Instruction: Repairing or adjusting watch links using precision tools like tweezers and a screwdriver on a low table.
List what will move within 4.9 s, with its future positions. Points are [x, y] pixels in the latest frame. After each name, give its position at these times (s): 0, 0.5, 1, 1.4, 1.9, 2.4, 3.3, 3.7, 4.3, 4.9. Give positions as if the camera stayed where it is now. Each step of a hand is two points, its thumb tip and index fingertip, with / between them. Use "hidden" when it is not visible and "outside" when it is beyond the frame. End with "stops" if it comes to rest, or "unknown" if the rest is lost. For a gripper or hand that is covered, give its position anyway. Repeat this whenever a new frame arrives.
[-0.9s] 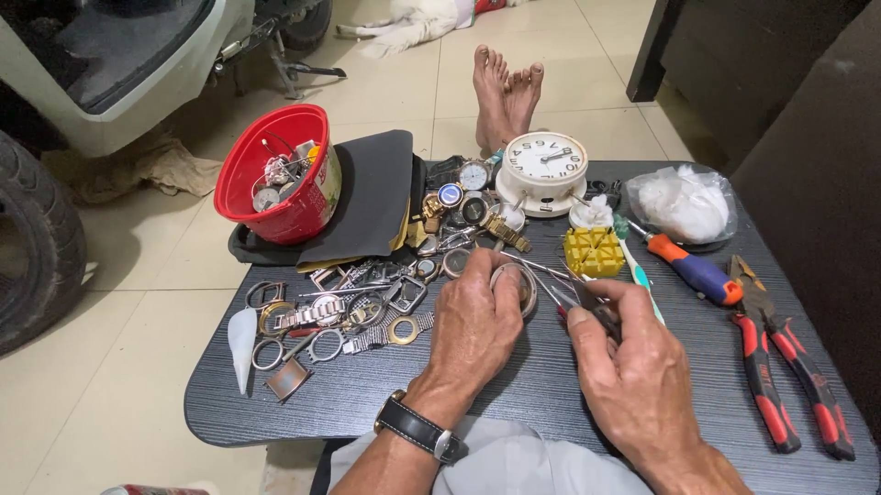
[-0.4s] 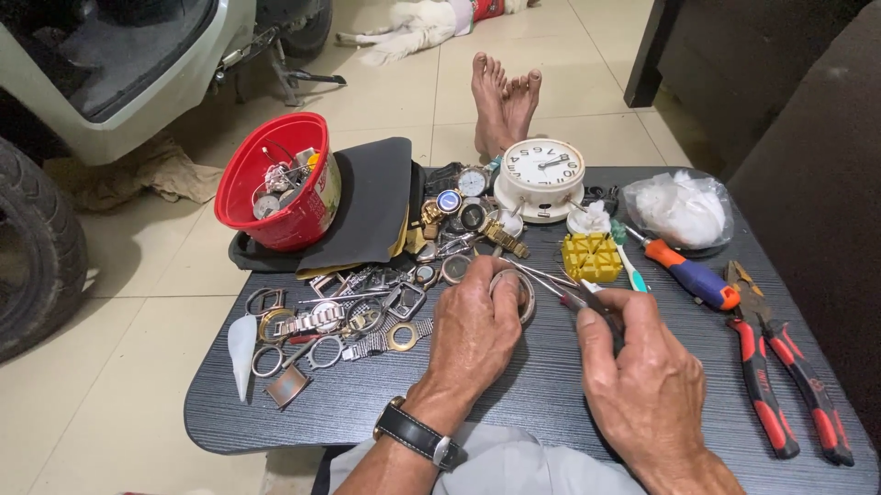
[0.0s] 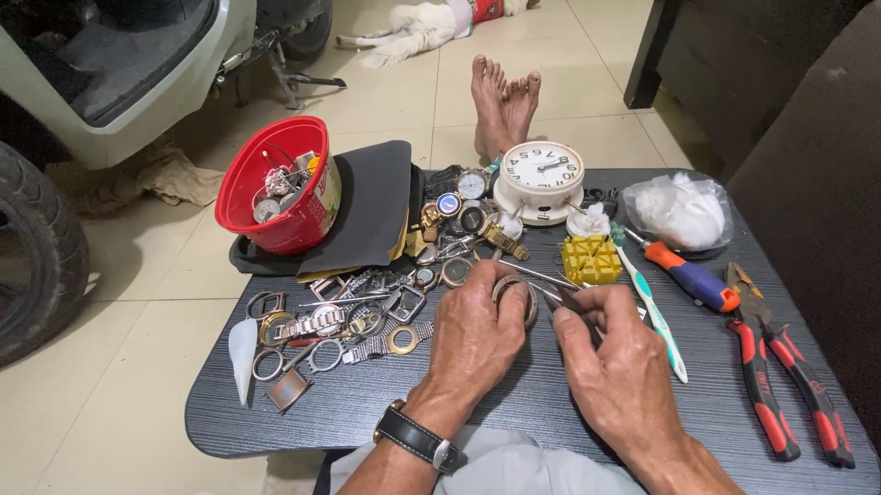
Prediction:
small dark-handled knife: [578, 308] [568, 303] [571, 303] [558, 298] [559, 298] [560, 297] [557, 304] [558, 305] [559, 305] [573, 305]
right hand: [565, 321]/[575, 310] [562, 312]/[568, 277] [556, 312]/[565, 294] [549, 312]/[558, 286] [550, 311]/[559, 288] [553, 310]/[563, 283] [546, 312]/[554, 310] [543, 314]/[549, 317] [540, 314]/[551, 306] [551, 305]/[563, 297]

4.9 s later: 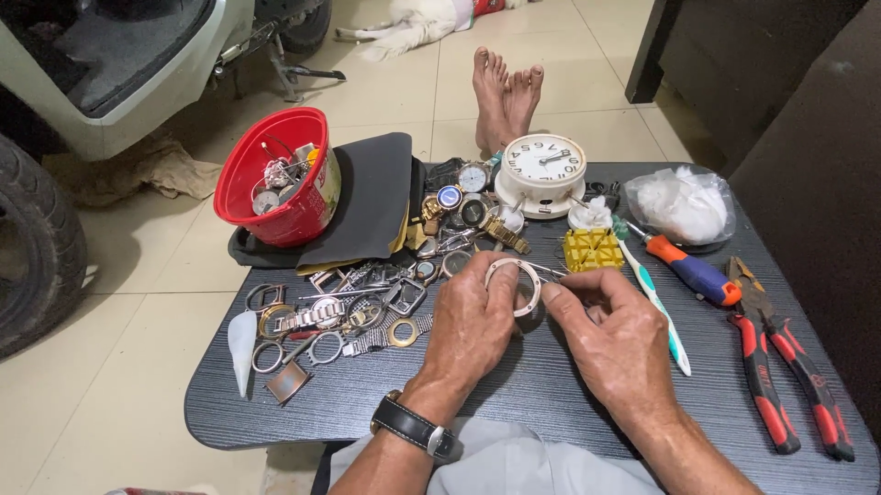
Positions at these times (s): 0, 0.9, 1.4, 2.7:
small dark-handled knife: [574, 298] [571, 303] [571, 303] [668, 281]
right hand: [551, 299]/[564, 290] [539, 313]/[563, 287] [538, 313]/[562, 288] [649, 287]/[669, 261]

